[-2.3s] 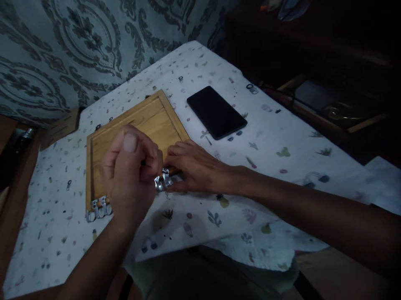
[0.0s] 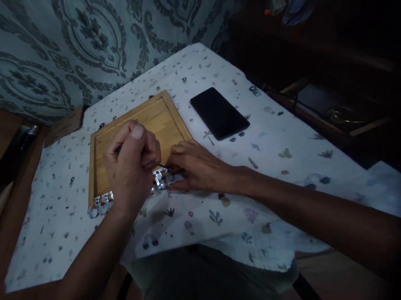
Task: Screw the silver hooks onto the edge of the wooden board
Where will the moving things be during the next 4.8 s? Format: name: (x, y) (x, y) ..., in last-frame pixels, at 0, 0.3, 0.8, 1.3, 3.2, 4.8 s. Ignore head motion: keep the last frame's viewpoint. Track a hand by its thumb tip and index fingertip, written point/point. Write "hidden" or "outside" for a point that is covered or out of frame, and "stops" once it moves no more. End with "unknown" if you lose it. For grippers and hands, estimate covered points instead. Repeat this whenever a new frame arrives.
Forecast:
yellow and black screwdriver: (138, 157) (146, 151) (134, 155) (133, 161) (116, 158) (88, 177)
left hand: (156, 120)/(147, 156) (167, 120)/(150, 153) (137, 118)/(128, 156) (142, 125)/(130, 164) (107, 110)/(108, 147) (65, 132)/(69, 148)

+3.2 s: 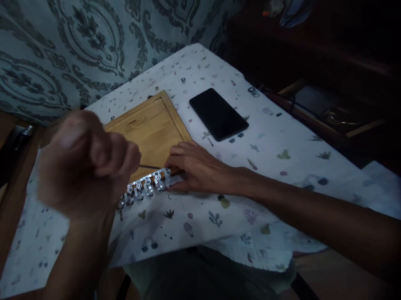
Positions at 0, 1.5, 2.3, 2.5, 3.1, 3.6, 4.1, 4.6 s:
yellow and black screwdriver: (116, 162) (87, 182) (126, 164) (126, 165) (136, 170) (143, 157) (140, 158) (148, 150)
left hand: (106, 112)/(107, 150) (63, 135)/(67, 152) (123, 130)/(132, 145) (123, 131)/(132, 146) (135, 138)/(153, 158) (147, 107)/(163, 147) (144, 123)/(152, 154) (155, 121)/(157, 156)

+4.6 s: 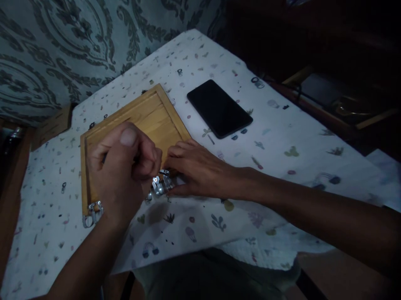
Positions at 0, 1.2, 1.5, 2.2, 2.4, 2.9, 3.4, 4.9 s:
yellow and black screwdriver: (137, 160) (136, 175) (97, 175) (112, 174) (115, 175) (120, 187) (125, 177) hidden
left hand: (144, 123)/(149, 166) (179, 140)/(153, 183) (41, 119)/(56, 174) (100, 134)/(112, 165) (104, 136)/(112, 166) (83, 136)/(125, 191) (130, 126)/(128, 180) unknown

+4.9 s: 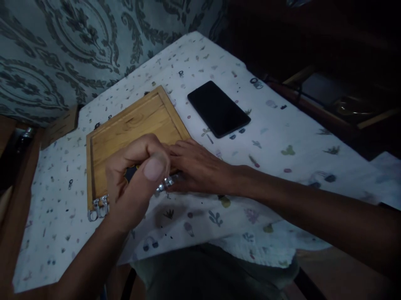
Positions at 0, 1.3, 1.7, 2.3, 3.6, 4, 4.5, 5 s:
yellow and black screwdriver: hidden (138, 164) (102, 174) (120, 165) (109, 176) (117, 173) (119, 175) (120, 166)

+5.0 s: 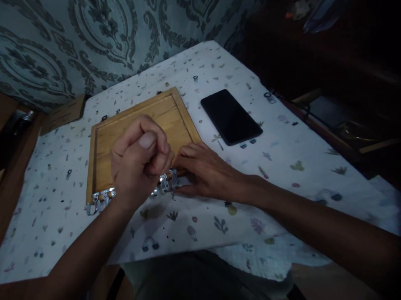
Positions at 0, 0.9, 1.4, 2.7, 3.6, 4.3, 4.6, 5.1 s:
yellow and black screwdriver: (150, 161) (150, 156) (142, 155) (77, 190) (75, 190) outside (224, 206) (161, 149)
left hand: (173, 119)/(159, 157) (163, 123)/(160, 131) (153, 113)/(155, 129) (87, 186)/(85, 185) (76, 186)/(87, 183) unknown
right hand: (172, 190)/(176, 176) (173, 190)/(177, 175) (173, 190)/(173, 173) (190, 165)/(191, 146) (191, 163)/(193, 145) (143, 295)/(127, 223) (214, 204)/(208, 148) (145, 140)/(157, 132)

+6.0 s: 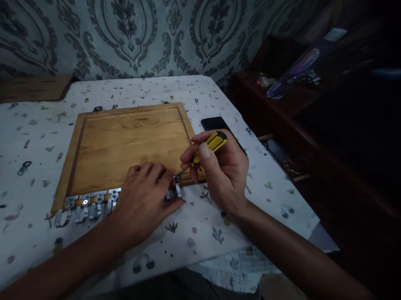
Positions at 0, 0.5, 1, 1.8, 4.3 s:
yellow and black screwdriver: (204, 151) (190, 153) (175, 162) (186, 160) (161, 140)
left hand: (182, 197)/(171, 181) (180, 197)/(172, 176) (181, 197)/(170, 181) (181, 198)/(169, 185) (166, 123)/(162, 121)
right hand: (201, 144)/(195, 142) (179, 156)/(175, 144) (166, 125)/(178, 164) (184, 128)/(172, 137) (198, 187)/(175, 148)

